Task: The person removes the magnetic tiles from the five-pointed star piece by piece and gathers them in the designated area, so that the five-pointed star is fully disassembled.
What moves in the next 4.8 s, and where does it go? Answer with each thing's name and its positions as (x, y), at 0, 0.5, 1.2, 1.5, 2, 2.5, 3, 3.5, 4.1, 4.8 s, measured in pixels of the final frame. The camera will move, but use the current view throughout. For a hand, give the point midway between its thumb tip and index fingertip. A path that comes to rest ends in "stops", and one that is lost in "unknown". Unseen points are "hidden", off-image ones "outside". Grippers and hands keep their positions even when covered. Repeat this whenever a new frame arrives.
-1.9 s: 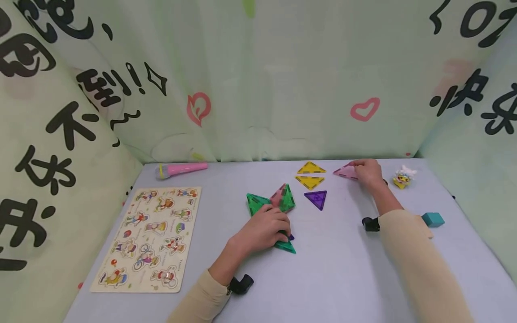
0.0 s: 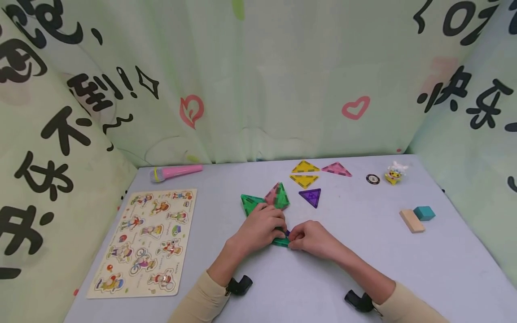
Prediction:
green triangular magnetic tile: (281, 241) (282, 241) (284, 239) (286, 239) (291, 238) (312, 237) (339, 191) (339, 183) stops
right hand: (296, 242) (297, 242) (300, 241) (302, 241) (311, 241) (331, 230) (358, 192) (358, 181) (350, 182) (303, 218)

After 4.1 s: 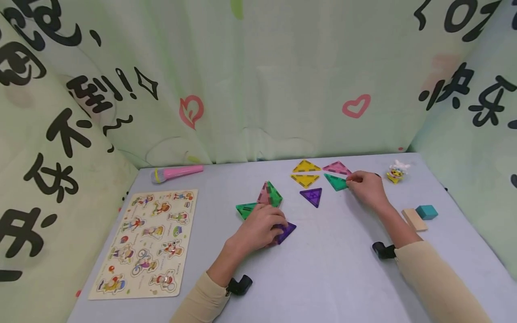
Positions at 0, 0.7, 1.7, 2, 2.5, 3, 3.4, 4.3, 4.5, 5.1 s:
purple triangular magnetic tile: (286, 231) (286, 231) (285, 230) (285, 228) (285, 227) (304, 224) (332, 210) (335, 207) stops
left hand: (291, 227) (290, 228) (288, 222) (286, 218) (285, 218) (285, 218) (285, 219) (285, 219) (282, 215) (268, 193)
right hand: (351, 181) (305, 218) (298, 223) (298, 222) (299, 222) (319, 218) (344, 208) (342, 200) (329, 203) (295, 199)

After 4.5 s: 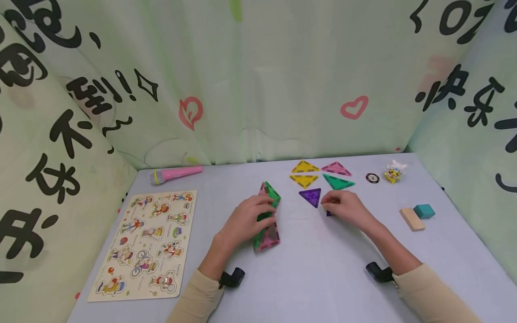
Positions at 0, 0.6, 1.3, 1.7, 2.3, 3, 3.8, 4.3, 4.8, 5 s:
green triangular magnetic tile: (273, 194) (273, 194) (270, 198) (273, 209) (273, 209) (272, 209) (275, 173) (270, 169) stops
pink triangular magnetic tile: (263, 190) (263, 190) (264, 199) (265, 208) stops
green triangular magnetic tile: (247, 212) (247, 212) (251, 219) (254, 222) stops
partial star of joined magnetic tiles: (265, 234) (265, 234) (265, 234) (265, 239) (264, 241) (262, 245) stops
left hand: (282, 215) (267, 194) (270, 199) (269, 205) (267, 206) stops
right hand: (328, 203) (294, 199) (279, 195) (279, 199) (281, 200) (280, 199) (281, 165) (276, 161) (278, 164) (277, 176)

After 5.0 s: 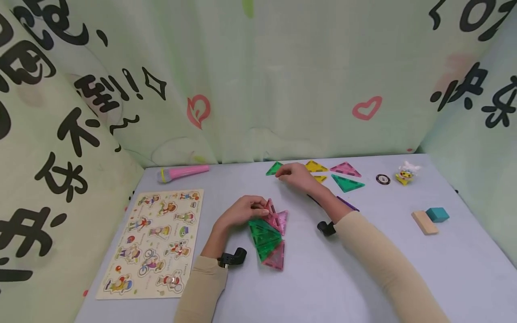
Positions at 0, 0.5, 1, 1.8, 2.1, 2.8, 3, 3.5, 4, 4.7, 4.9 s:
pink triangular magnetic tile: (271, 214) (271, 214) (272, 214) (271, 213) (270, 208) (267, 192) (272, 190) (276, 184) stops
left hand: (275, 211) (274, 211) (275, 211) (274, 209) (272, 203) (271, 195) (274, 192) (277, 189) (277, 198) (274, 215) (268, 216)
right hand: (284, 176) (290, 206) (289, 215) (289, 217) (288, 217) (290, 222) (290, 224) (292, 226) (293, 225) (289, 217) (288, 218)

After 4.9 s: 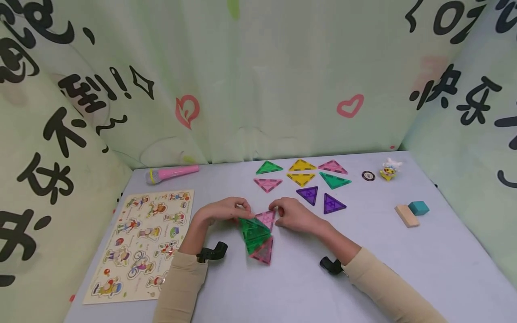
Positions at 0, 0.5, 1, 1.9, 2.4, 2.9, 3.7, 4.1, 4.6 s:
small pink triangular magnetic tile: (267, 219) (265, 218) (269, 221) (270, 225) (273, 222) (269, 208) (267, 203) stops
partial star of joined magnetic tiles: (258, 243) (258, 243) (256, 246) (250, 249) stops
right hand: (279, 216) (277, 213) (277, 213) (275, 220) (278, 212) (275, 200) (267, 212) stops

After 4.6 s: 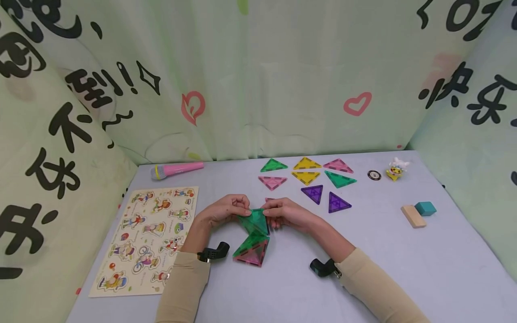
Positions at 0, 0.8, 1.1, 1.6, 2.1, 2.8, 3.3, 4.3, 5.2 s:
green triangular magnetic tile: (256, 218) (256, 210) (255, 206) (252, 206) (244, 191) (240, 173) (239, 170) stops
left hand: (256, 210) (255, 204) (253, 201) (249, 200) (242, 188) (240, 171) (242, 172) (245, 203) (247, 221)
right hand: (269, 212) (272, 213) (271, 215) (268, 221) stops

